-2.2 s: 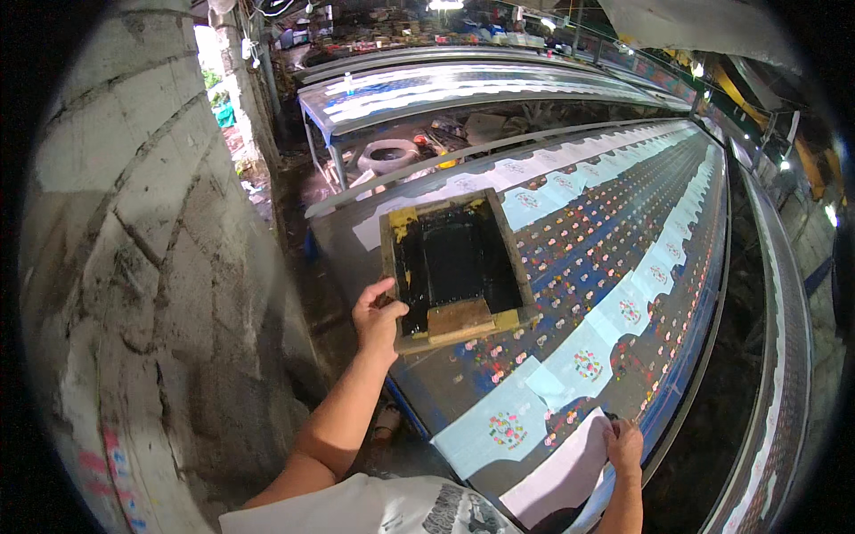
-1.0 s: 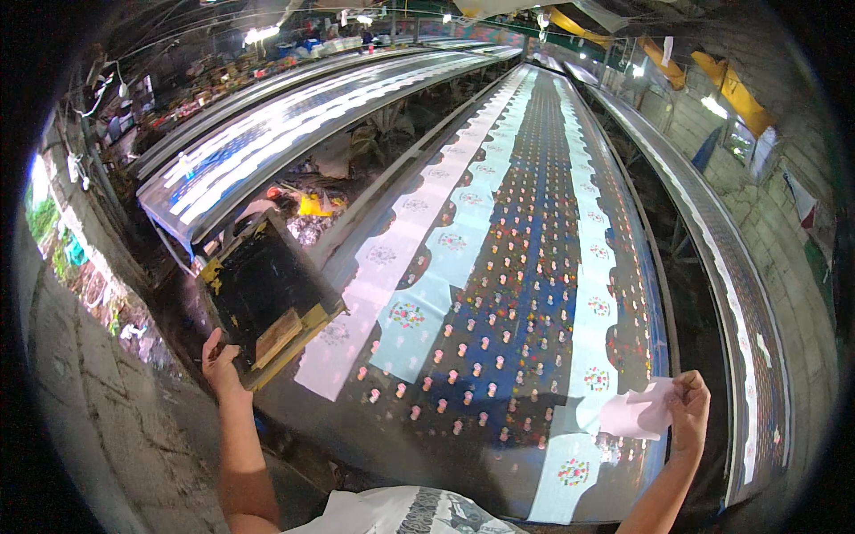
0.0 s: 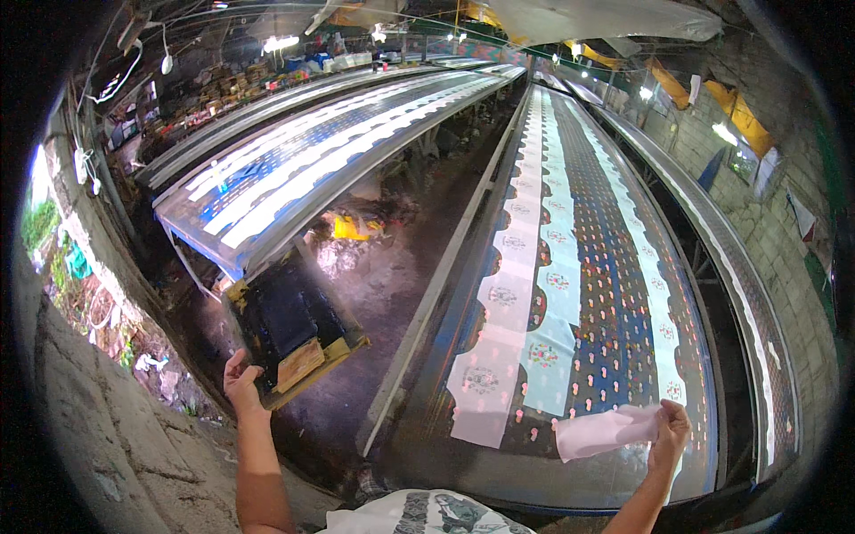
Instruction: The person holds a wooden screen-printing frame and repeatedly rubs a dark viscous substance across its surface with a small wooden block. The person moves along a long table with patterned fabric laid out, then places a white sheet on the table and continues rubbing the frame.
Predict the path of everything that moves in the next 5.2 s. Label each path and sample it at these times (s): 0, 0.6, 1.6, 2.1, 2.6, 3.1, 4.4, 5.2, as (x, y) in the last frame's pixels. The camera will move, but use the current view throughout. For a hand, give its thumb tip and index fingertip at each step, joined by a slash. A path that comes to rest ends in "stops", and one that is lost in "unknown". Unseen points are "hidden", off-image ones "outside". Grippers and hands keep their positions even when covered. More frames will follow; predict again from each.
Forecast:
wooden screen-printing frame: (290, 323) (269, 282) (167, 279) (144, 276) (140, 227) (145, 195) (196, 154) (230, 140)
small wooden squeegee block: (299, 363) (273, 323) (180, 307) (152, 296) (141, 245) (140, 212) (181, 169) (215, 152)
pale pink fabric piece: (608, 431) (566, 438) (264, 262) (185, 230) (168, 197) (180, 182) (162, 190) (192, 151)
left hand: (255, 367)/(242, 349) (240, 317)/(234, 302) (156, 313)/(148, 310) (134, 305)/(126, 302) (126, 247)/(121, 244) (129, 208)/(126, 207) (179, 159)/(180, 155) (215, 141)/(218, 138)
right hand: (658, 412)/(662, 402) (604, 426)/(610, 410) (269, 277)/(260, 271) (193, 226)/(192, 216) (176, 197)/(177, 186) (188, 179)/(192, 169) (158, 181)/(159, 178) (180, 153)/(181, 151)

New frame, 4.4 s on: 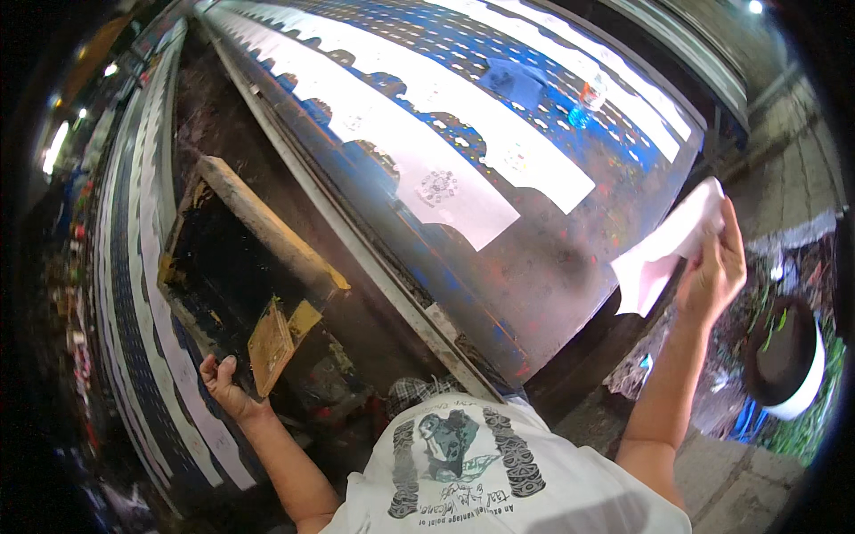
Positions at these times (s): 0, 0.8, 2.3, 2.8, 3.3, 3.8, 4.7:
wooden screen-printing frame: (240, 274) (266, 145) (303, 96) (311, 98) (313, 102) (304, 106) (381, 122)
small wooden squeegee block: (270, 347) (259, 212) (279, 156) (284, 150) (287, 152) (280, 159) (334, 192)
pale pink fabric piece: (664, 250) (461, 117) (513, 249) (515, 251) (515, 249) (574, 292) (574, 292)
left hand: (230, 358)/(211, 352) (222, 202)/(211, 197) (251, 144)/(241, 138) (258, 136)/(247, 130) (262, 138)/(251, 131) (252, 145)/(241, 138) (298, 152)/(292, 135)
right hand: (705, 228)/(719, 204) (556, 143)/(590, 121) (569, 317)/(589, 289) (569, 322)/(593, 293) (573, 316)/(598, 294) (490, 273)/(528, 243) (468, 264)/(507, 241)

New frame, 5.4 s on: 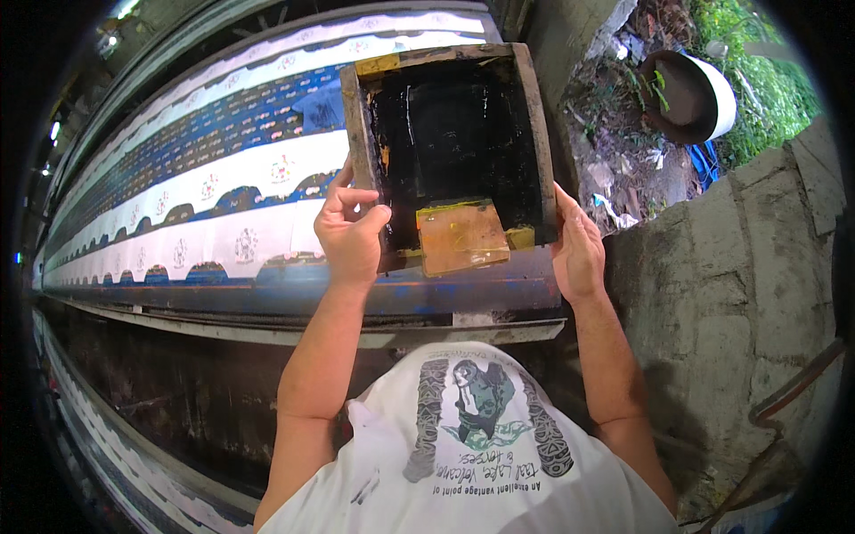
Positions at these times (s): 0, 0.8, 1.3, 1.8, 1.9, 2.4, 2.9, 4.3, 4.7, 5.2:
wooden screen-printing frame: (448, 154) (459, 243) (454, 240) (464, 235) (466, 232) (465, 231) (465, 244) (436, 229) (229, 237) (310, 186)
small wooden squeegee block: (462, 236) (459, 305) (450, 304) (462, 289) (461, 289) (465, 287) (473, 237) (445, 296) (251, 311) (307, 273)
left hand: (384, 208)/(374, 199) (405, 275)/(405, 272) (400, 277)/(400, 271) (413, 271)/(413, 267) (416, 271)/(416, 269) (418, 271)/(419, 270) (419, 274)/(418, 269) (375, 271)/(365, 268) (212, 319)/(197, 321) (261, 265)/(244, 260)
right hand: (571, 204)/(549, 182) (526, 299)/(522, 273) (506, 311)/(509, 282) (486, 308)/(466, 288) (486, 306)/(465, 286) (490, 300)/(466, 285) (492, 242)/(470, 233) (545, 291)/(548, 269) (550, 309)/(550, 294) (537, 383)/(535, 369)

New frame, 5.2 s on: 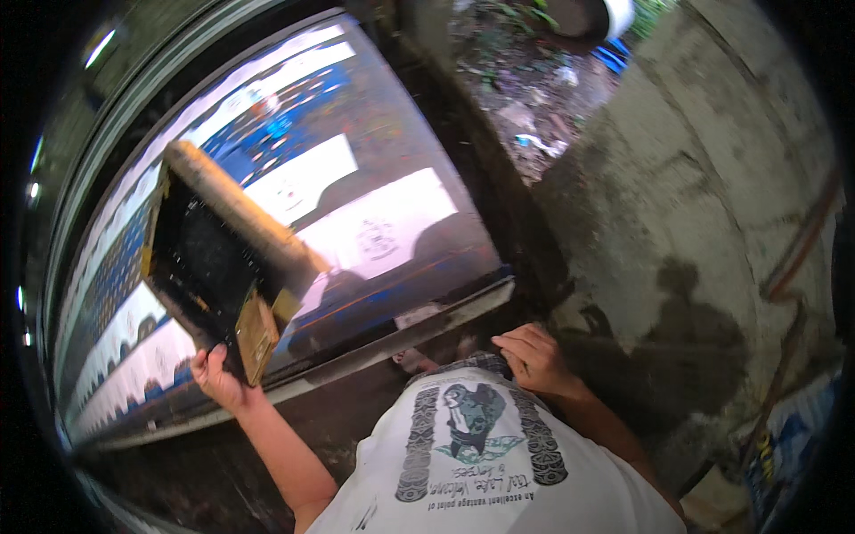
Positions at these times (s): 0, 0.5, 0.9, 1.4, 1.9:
wooden screen-printing frame: (224, 260) (295, 187) (559, 263) (621, 449) outside
small wooden squeegee block: (256, 336) (282, 301) (477, 323) (574, 445) (593, 515)
left hand: (216, 347)/(201, 349) (239, 276)/(221, 265) (475, 252)/(472, 226) (615, 401)/(632, 394) (632, 497)/(642, 498)
right hand: (506, 351)/(496, 339) (554, 407)/(555, 406) (555, 425)/(560, 406) (564, 491)/(570, 479) outside

